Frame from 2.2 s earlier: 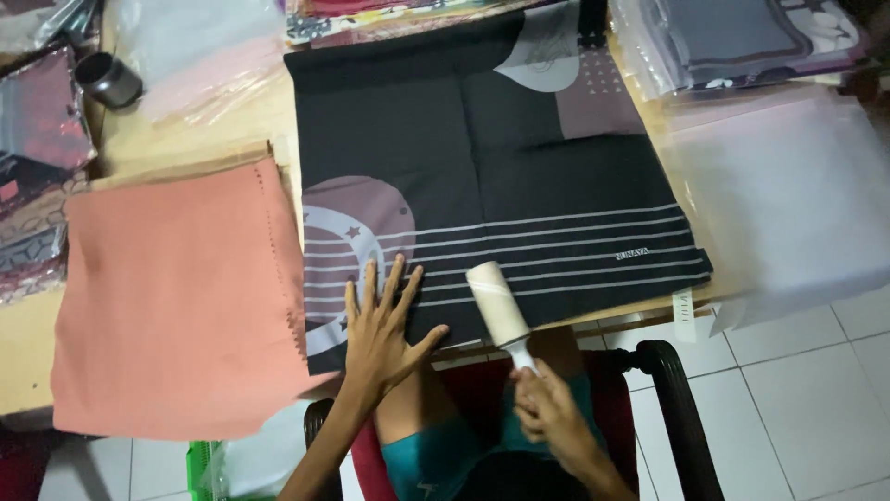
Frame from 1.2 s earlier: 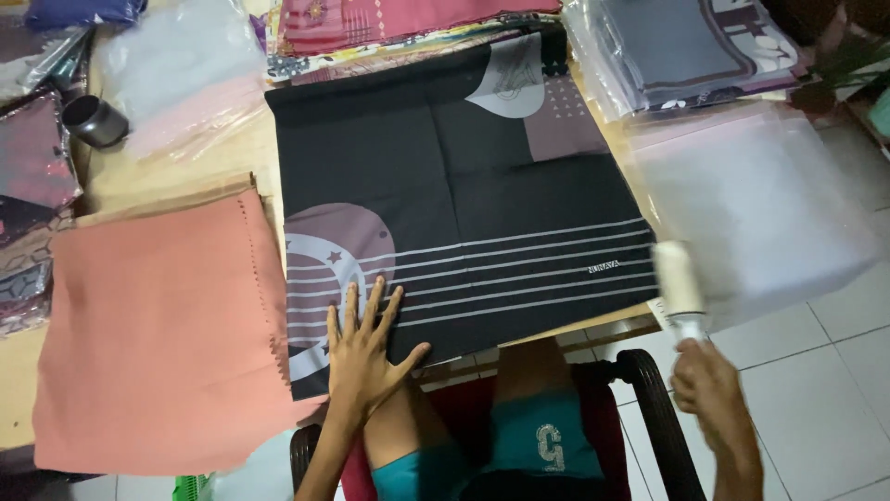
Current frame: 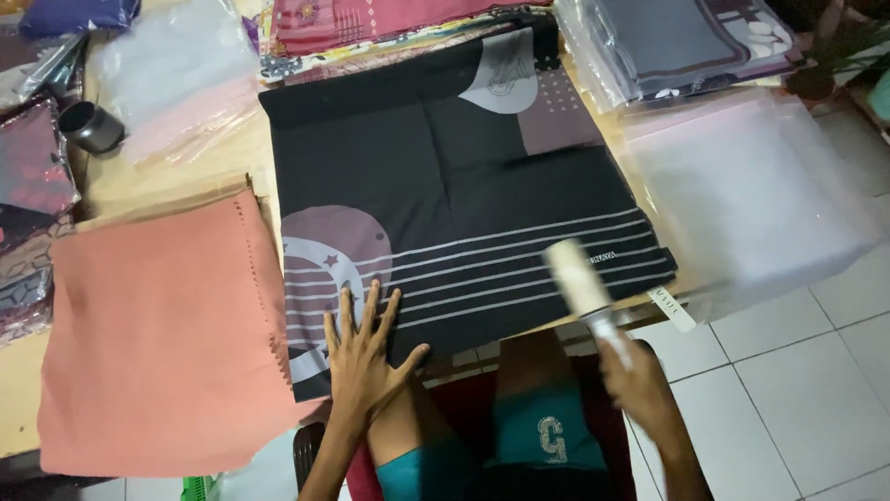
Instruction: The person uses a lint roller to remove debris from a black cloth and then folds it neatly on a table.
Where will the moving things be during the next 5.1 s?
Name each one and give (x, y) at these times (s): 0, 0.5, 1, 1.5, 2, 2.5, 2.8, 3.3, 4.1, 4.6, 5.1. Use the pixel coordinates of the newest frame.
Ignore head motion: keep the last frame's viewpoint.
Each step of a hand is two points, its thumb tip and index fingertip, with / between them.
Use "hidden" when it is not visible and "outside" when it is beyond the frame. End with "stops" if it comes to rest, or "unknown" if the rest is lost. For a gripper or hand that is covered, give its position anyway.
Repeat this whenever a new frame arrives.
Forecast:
lint roller with white handle: (584, 289) (573, 294) (665, 263) (487, 197) (598, 159) (623, 159) (507, 278) (683, 256) (636, 267) (337, 310) (310, 204)
left hand: (426, 348)/(396, 290) (381, 328)/(345, 273) (379, 314)/(337, 263) (396, 227)/(361, 185) (396, 227)/(358, 182) (394, 226)/(352, 177) (428, 306)/(397, 246) (418, 333)/(386, 275) (409, 338)/(368, 289) (391, 379)/(341, 331) (395, 390)/(340, 335)
right hand: (608, 344)/(602, 347) (594, 352)/(587, 352) (663, 316)/(660, 316) (510, 235)/(516, 231) (602, 201)/(611, 198) (625, 206)/(637, 199) (533, 336)/(540, 308) (675, 304)/(691, 296) (633, 332)/(646, 314) (393, 309)/(374, 290) (355, 214)/(348, 202)

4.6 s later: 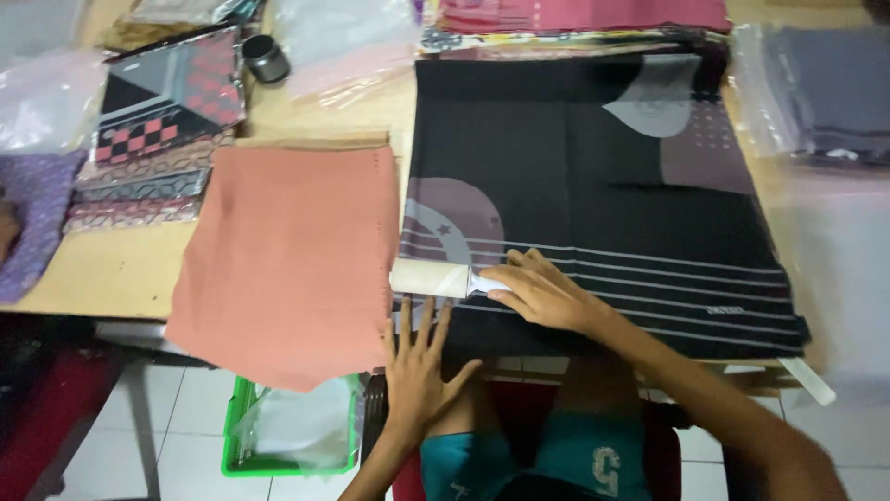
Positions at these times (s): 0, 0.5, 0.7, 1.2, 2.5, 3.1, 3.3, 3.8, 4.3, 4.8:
lint roller with white handle: (442, 280) (441, 175) (427, 238) (434, 203) (540, 331) (659, 326) (717, 328) (709, 321) (752, 319) (786, 329)
left hand: (480, 359)/(448, 300) (483, 371)/(447, 304) (486, 383)/(458, 312) (449, 319)/(426, 253) (479, 315)/(474, 267) (541, 321)/(528, 258) (546, 322)/(542, 264) (615, 309)/(618, 247) (668, 271)/(676, 218) (707, 243)/(717, 195)
right hand: (495, 294)/(481, 271) (480, 195)/(476, 182) (476, 240)/(463, 222) (474, 217)/(469, 206) (560, 392)/(565, 372) (672, 394)/(674, 376) (721, 393)/(732, 376) (724, 384)/(729, 366) (759, 386)/(764, 372) (785, 392)/(785, 381)

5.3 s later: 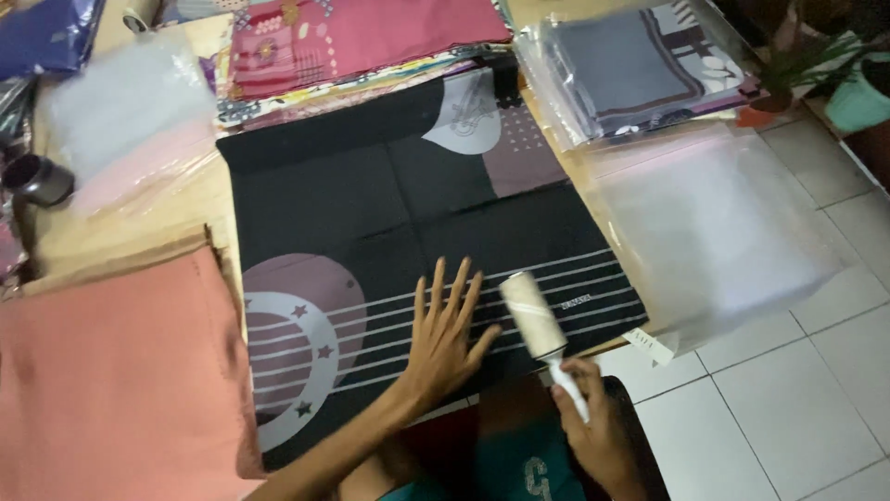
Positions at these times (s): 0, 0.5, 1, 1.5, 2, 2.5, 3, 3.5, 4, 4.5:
lint roller with white handle: (538, 327) (641, 306) (634, 306) (447, 222) (534, 172) (511, 202) (525, 174) (294, 281) (271, 185) (263, 215)
left hand: (502, 326)/(483, 270) (487, 369)/(464, 305) (484, 371)/(461, 305) (419, 238)/(398, 202) (423, 245)/(404, 202) (424, 242)/(406, 204) (411, 233)/(386, 190) (341, 355)/(299, 316) (335, 360)/(290, 313) (332, 360)/(287, 314)
right hand: (558, 391)/(560, 370) (639, 366)/(649, 349) (636, 365)/(645, 347) (474, 261)/(476, 244) (550, 211)/(555, 197) (535, 241)/(538, 228) (543, 221)/(552, 204) (342, 277)/(332, 265) (312, 185)/(304, 176) (309, 214)/(295, 202)

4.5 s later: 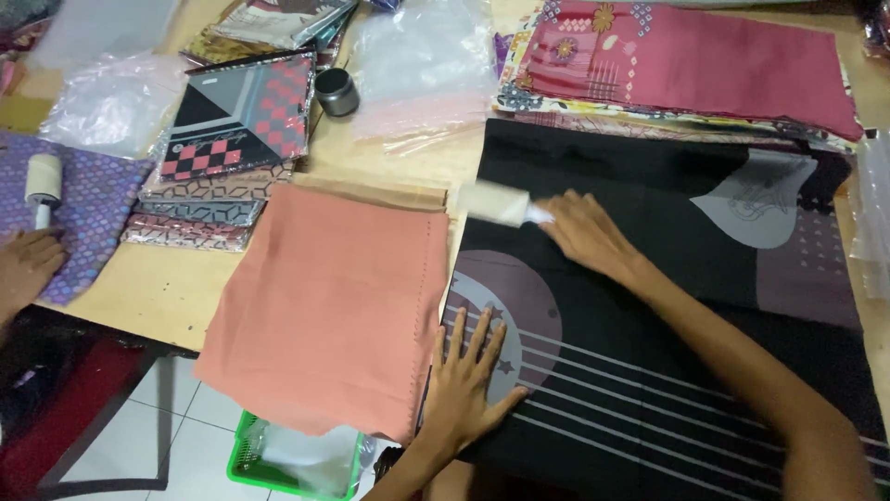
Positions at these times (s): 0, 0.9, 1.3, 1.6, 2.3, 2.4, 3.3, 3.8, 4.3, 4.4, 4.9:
lint roller with white handle: (502, 206) (496, 221) (481, 274) (479, 309) outside outside (601, 372) (635, 443) (667, 470) (681, 476) outside
left hand: (527, 387)/(504, 319) (490, 381)/(471, 322) (435, 354)/(434, 310) (469, 270)/(479, 251) (491, 306)/(499, 269) (465, 331)/(478, 292) (429, 374)/(440, 361) (527, 449)/(531, 392) (620, 471)/(632, 406) (629, 477)/(642, 409) (630, 478)/(643, 410)
right hand: (544, 225)/(537, 207) (540, 242)/(535, 224) (525, 290)/(515, 272) (523, 327)/(509, 303) outside outside (624, 445)/(623, 406) outside/(627, 497) outside outside outside

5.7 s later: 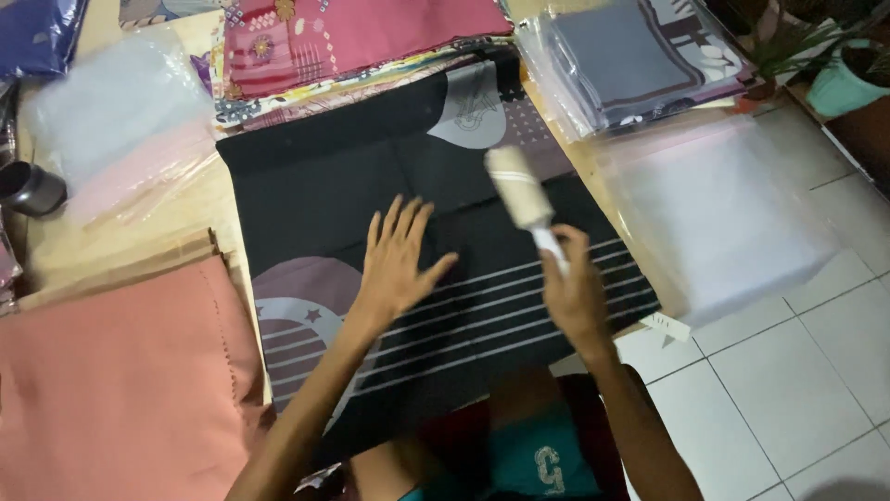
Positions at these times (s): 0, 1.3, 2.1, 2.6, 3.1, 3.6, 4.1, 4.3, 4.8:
lint roller with white handle: (526, 200) (587, 174) (567, 201) (602, 201) (498, 269) (623, 219) (635, 243) (578, 288) (602, 290)
left hand: (460, 258)/(432, 207) (462, 240)/(430, 180) (462, 241)/(428, 180) (462, 238)/(429, 180) (465, 300)/(445, 239) (465, 314)/(449, 249) (465, 313)/(447, 250) (470, 319)/(450, 251) (493, 377)/(468, 303)
right hand: (548, 252)/(553, 233) (595, 220)/(602, 206) (576, 252)/(581, 238) (605, 252)/(616, 236) (523, 318)/(525, 302) (626, 272)/(634, 262) (631, 293)/(643, 283) (591, 353)/(601, 333) (616, 348)/(624, 328)

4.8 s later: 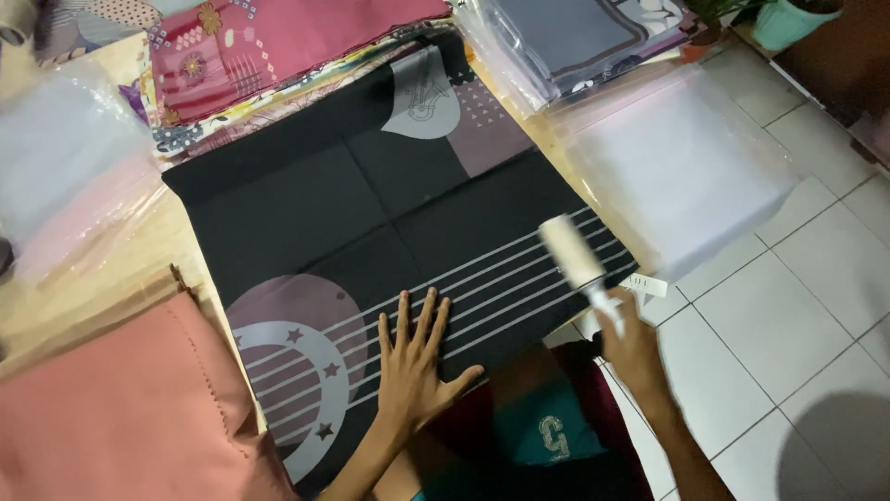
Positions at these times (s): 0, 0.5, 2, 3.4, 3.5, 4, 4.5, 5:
lint roller with white handle: (577, 262) (523, 305) (450, 376) (291, 327) (291, 326) (335, 467) (401, 323) (387, 291)
left hand: (482, 367)/(446, 298) (483, 369)/(446, 299) (389, 397)/(350, 352) (236, 322)/(233, 295) (250, 296)/(254, 273) (285, 306)/(281, 272) (274, 393)/(255, 374) (274, 408)/(259, 405)
right hand: (599, 316)/(604, 296) (561, 356)/(564, 330) (492, 433)/(493, 400) (339, 327)/(322, 315) (342, 323)/(326, 311) (397, 436)/(368, 434) (456, 351)/(444, 330) (431, 306)/(430, 288)

